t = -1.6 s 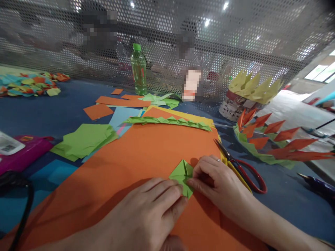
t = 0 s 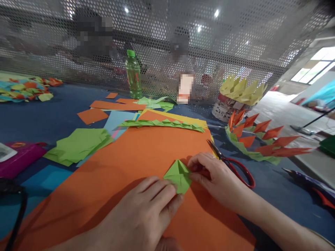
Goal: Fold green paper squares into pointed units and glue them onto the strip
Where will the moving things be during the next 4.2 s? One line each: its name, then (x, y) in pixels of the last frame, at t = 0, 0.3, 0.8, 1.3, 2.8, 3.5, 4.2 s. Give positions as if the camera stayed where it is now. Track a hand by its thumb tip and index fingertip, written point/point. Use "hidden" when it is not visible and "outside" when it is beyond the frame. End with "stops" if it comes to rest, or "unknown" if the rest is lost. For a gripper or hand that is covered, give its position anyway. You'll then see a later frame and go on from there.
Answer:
folded green paper square: (178, 176) (179, 176) (180, 181) (182, 195) (162, 249) (168, 241) (167, 240)
left hand: outside/(183, 201) outside/(182, 201) (186, 223)/(184, 194) (181, 218)/(186, 204) outside outside outside
right hand: (192, 175)/(192, 172) (190, 175)/(189, 169) (189, 172)/(190, 173) (193, 184)/(185, 174) outside outside (177, 250)/outside

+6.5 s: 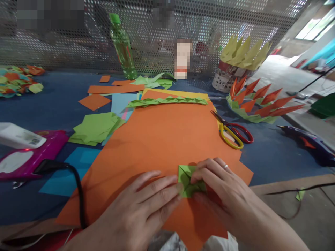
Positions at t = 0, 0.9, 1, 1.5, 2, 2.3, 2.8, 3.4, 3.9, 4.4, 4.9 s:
left hand: (161, 205)/(184, 198) (162, 208)/(184, 200) (163, 208)/(183, 200) (163, 206)/(184, 199) (161, 206)/(183, 199) (160, 204)/(183, 199) (183, 219)/(188, 195) (186, 225)/(186, 195) (183, 224)/(183, 195) (174, 218)/(183, 199) (186, 234)/(181, 194)
right hand: (199, 191)/(195, 191) (202, 191)/(188, 198) (202, 192)/(188, 197) (202, 200)/(193, 198) (206, 201)/(193, 197) (204, 200)/(192, 197) (205, 199)/(193, 197) (210, 200)/(198, 202) (210, 195)/(200, 198) (224, 187)/(199, 183) (211, 179)/(201, 190)

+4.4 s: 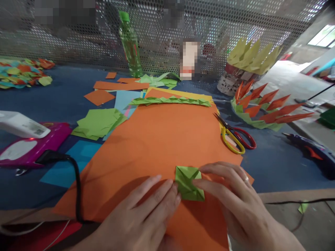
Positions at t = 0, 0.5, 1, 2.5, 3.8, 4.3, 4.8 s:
folded green paper square: (189, 183) (188, 184) (184, 178) (186, 177) stops
left hand: (168, 219)/(178, 201) (179, 237)/(177, 196) (181, 237)/(180, 191) (175, 228)/(179, 200) outside/(182, 196) (190, 244)/(187, 192) (184, 222)/(187, 189)
right hand: (221, 192)/(195, 186) (209, 183)/(198, 193) (193, 185)/(189, 192) (207, 199)/(193, 195) (209, 201)/(193, 194) (202, 204)/(193, 195) (204, 199)/(194, 190)

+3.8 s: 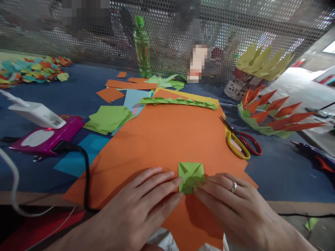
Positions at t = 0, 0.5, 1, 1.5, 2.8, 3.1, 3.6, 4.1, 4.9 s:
left hand: outside/(185, 194) (191, 243)/(190, 192) (186, 221)/(190, 189) (183, 241)/(186, 193) (176, 241)/(182, 199) (171, 232)/(180, 203) (175, 239)/(181, 203) (174, 238)/(181, 203) (180, 231)/(186, 194)
right hand: (212, 202)/(196, 195) (205, 204)/(197, 195) (207, 200)/(197, 190) (229, 182)/(196, 180) (198, 190)/(189, 196) (202, 196)/(191, 196) (209, 207)/(194, 200) (215, 210)/(196, 199) (216, 209)/(196, 199)

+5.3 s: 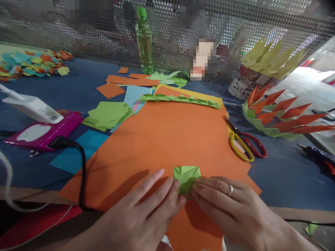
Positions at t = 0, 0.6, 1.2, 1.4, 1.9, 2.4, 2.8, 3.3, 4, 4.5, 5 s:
left hand: (171, 222)/(183, 198) (167, 220)/(181, 197) (167, 218)/(180, 201) (176, 232)/(181, 200) (177, 230)/(176, 183) (174, 234)/(178, 193) (174, 244)/(177, 191) (171, 242)/(179, 202) (169, 230)/(172, 205) (173, 242)/(183, 200) (172, 231)/(178, 201)
right hand: (207, 207)/(195, 201) (210, 208)/(194, 198) (218, 193)/(198, 191) (214, 183)/(190, 179) (200, 192)/(199, 200) (194, 191)/(187, 194) (194, 194)/(187, 198) (191, 194)/(184, 196) (196, 195)/(182, 201) (194, 198)/(183, 200) (199, 200)/(187, 200)

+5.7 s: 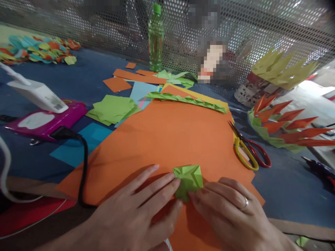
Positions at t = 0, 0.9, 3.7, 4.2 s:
left hand: (171, 224)/(179, 206) outside/(183, 203) unknown
right hand: (207, 205)/(193, 203) (221, 188)/(206, 178) (199, 183)/(210, 193) (196, 183)/(205, 183)

